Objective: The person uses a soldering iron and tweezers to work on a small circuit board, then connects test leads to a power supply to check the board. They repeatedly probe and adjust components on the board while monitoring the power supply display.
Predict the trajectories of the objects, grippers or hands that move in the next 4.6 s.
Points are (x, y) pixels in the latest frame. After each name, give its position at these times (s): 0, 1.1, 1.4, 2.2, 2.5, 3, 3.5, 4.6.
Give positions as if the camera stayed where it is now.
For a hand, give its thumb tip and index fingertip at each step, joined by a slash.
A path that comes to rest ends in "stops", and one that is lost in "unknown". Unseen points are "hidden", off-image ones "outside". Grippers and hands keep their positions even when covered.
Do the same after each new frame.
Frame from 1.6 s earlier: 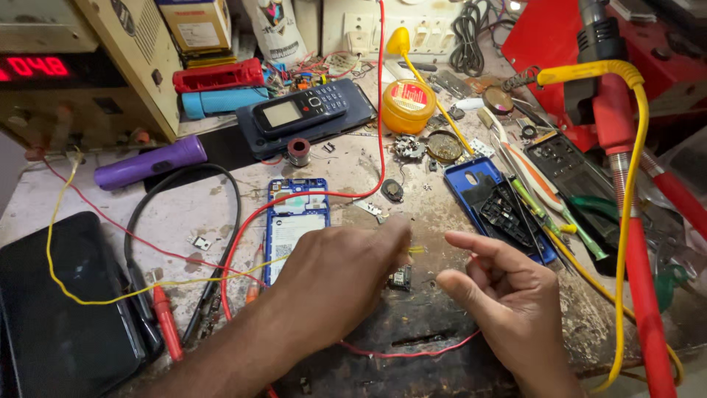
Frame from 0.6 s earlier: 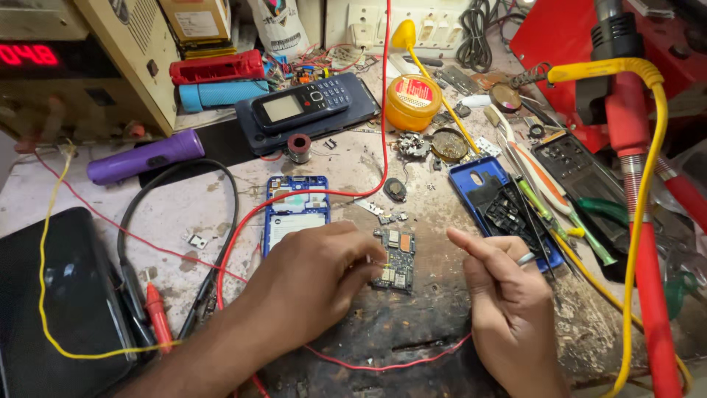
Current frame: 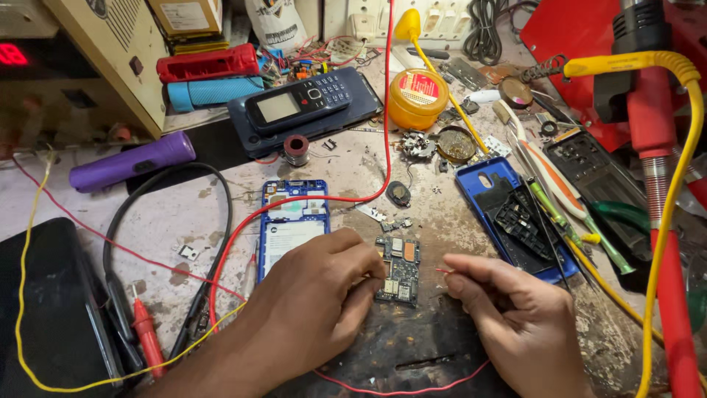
thin red test wire: (236, 295) (239, 295) (240, 293) (240, 289) (244, 292) (249, 287) (248, 286) (244, 291)
left hand: (375, 288)/(375, 281) (374, 306)/(384, 297) (375, 305)/(376, 300) (369, 304)/(381, 295) (371, 306)/(375, 302) (376, 304)/(382, 300) (372, 304)/(385, 298) (376, 304)/(378, 298)
right hand: (458, 283)/(453, 260) (459, 275)/(450, 254) (444, 263)/(443, 252) (442, 260)/(441, 249) (440, 260)/(440, 248) (444, 262)/(441, 250) (445, 268)/(443, 254) (446, 270)/(445, 260)

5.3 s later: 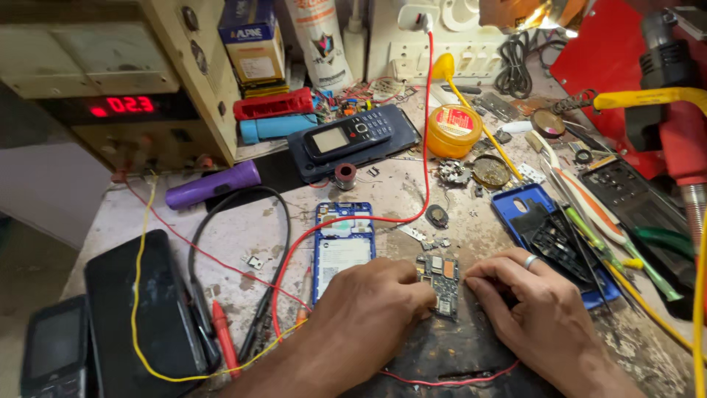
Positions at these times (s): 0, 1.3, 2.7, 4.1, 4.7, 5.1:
thin yellow test wire: (137, 348) (131, 362) (136, 358) (149, 360) stops

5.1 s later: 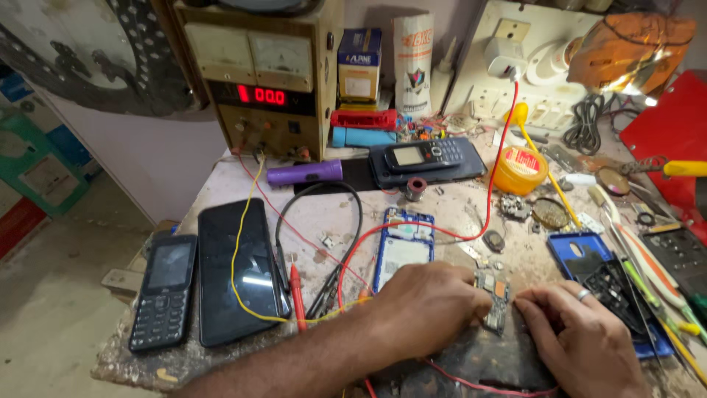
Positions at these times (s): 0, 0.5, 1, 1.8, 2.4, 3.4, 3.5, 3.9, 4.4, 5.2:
thin yellow test wire: (236, 294) (237, 291) (230, 285) (235, 280) (232, 283) (232, 285) (232, 285) (230, 283) (235, 272) (238, 271)
right hand: (521, 304)/(527, 297) (518, 302)/(526, 296) (527, 301)/(532, 298) (520, 292)/(521, 287) (520, 292)/(527, 290) (518, 293)/(524, 283) (518, 292)/(524, 284) (518, 292)/(525, 288) (520, 290)/(524, 285) (527, 291)/(528, 284)

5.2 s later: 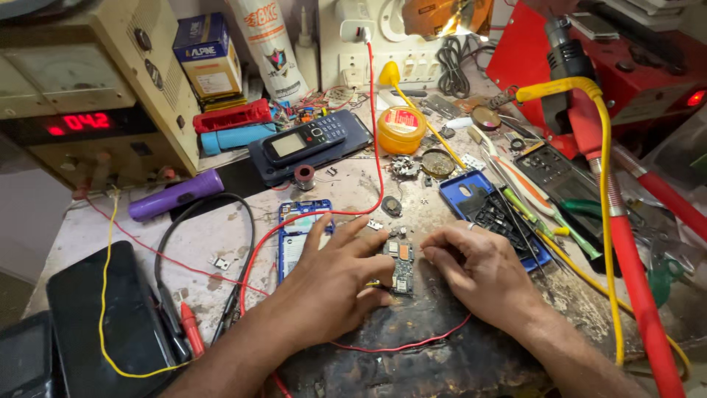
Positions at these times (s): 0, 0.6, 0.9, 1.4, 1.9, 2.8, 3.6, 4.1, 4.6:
small phone circuit board: (400, 266) (400, 266) (399, 267) (403, 267) (407, 253) (384, 239) (402, 230) (394, 232) (389, 232)
thin yellow test wire: (103, 348) (102, 350) (98, 349) (106, 344) (112, 343) (95, 351) (100, 350) (122, 343) (120, 342)
thin red test wire: (260, 291) (259, 292) (259, 288) (261, 284) (261, 290) (251, 289) (246, 284) (258, 296) (258, 294)
left hand: (388, 305)/(384, 285) (386, 302)/(381, 286) (387, 304)/(382, 288) (387, 310)/(388, 285) (380, 272)/(385, 251) (357, 240)/(354, 240) (356, 234)/(353, 234) (371, 242)/(375, 218) (374, 244)/(379, 237)
right hand: (429, 252)/(430, 245) (416, 236)/(416, 234) (420, 232)/(414, 234) (416, 241)/(412, 237) (435, 226)/(425, 228) (428, 242)/(420, 235) (434, 227)/(429, 222) (427, 234)/(422, 228) (424, 237)/(421, 231)

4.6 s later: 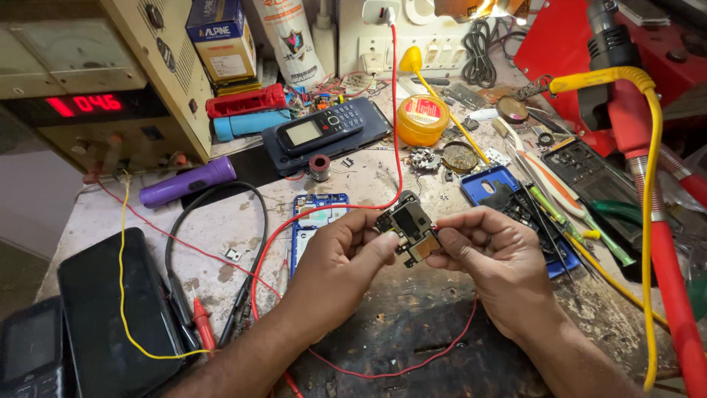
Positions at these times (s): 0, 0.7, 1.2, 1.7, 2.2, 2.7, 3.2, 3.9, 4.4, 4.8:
small phone circuit board: (408, 229) (402, 232) (390, 231) (396, 231) (396, 231) (400, 232) stops
left hand: (392, 241)/(398, 234) (384, 237)/(391, 242) (370, 226)/(380, 228) (371, 230)/(383, 221) (373, 232)/(385, 222) (377, 233)/(390, 230) (379, 234)/(390, 232) (379, 235)/(390, 234) (378, 235)/(390, 235) (379, 238)/(388, 240)
right hand: (445, 235)/(442, 228) (440, 242)/(434, 232) (447, 245)/(437, 235) (444, 242)/(437, 234) (445, 241)/(440, 234) (450, 244)/(449, 233) (453, 242)/(462, 222) (453, 240)/(469, 215) (454, 241)/(475, 210) (454, 240)/(475, 212)

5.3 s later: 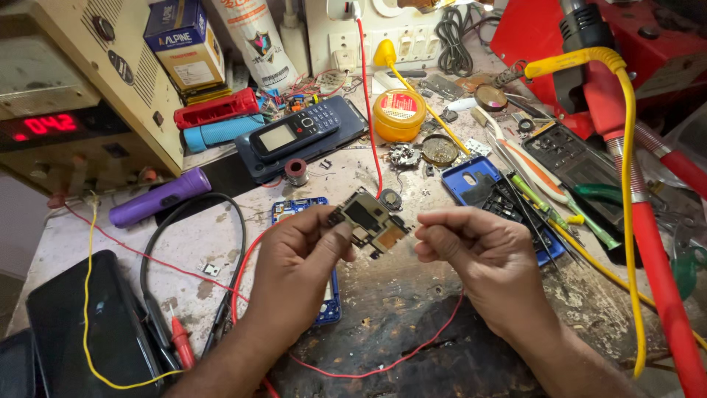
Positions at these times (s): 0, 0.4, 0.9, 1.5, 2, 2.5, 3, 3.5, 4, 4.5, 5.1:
small phone circuit board: (370, 222) (360, 216) (369, 223) (364, 220) (372, 226) (372, 226) (376, 231) (381, 236) (383, 237) stops
left hand: (347, 228)/(358, 230) (337, 221)/(347, 220) (345, 229)/(357, 230) (339, 225)/(353, 225) (346, 230)/(358, 234) (347, 231)/(361, 234) (351, 234)/(366, 231) (357, 239)/(369, 235) (357, 239)/(371, 235) (360, 240)/(374, 237) (359, 240)/(370, 246)
right hand: (432, 234)/(424, 219) (442, 226)/(439, 232) (436, 230)/(429, 226) (446, 229)/(434, 219) (441, 226)/(434, 226) (432, 237)/(424, 225) (431, 250)/(424, 237) (437, 247)/(430, 245) (437, 251)/(431, 250) (437, 251)/(430, 250) (440, 255)/(435, 254)

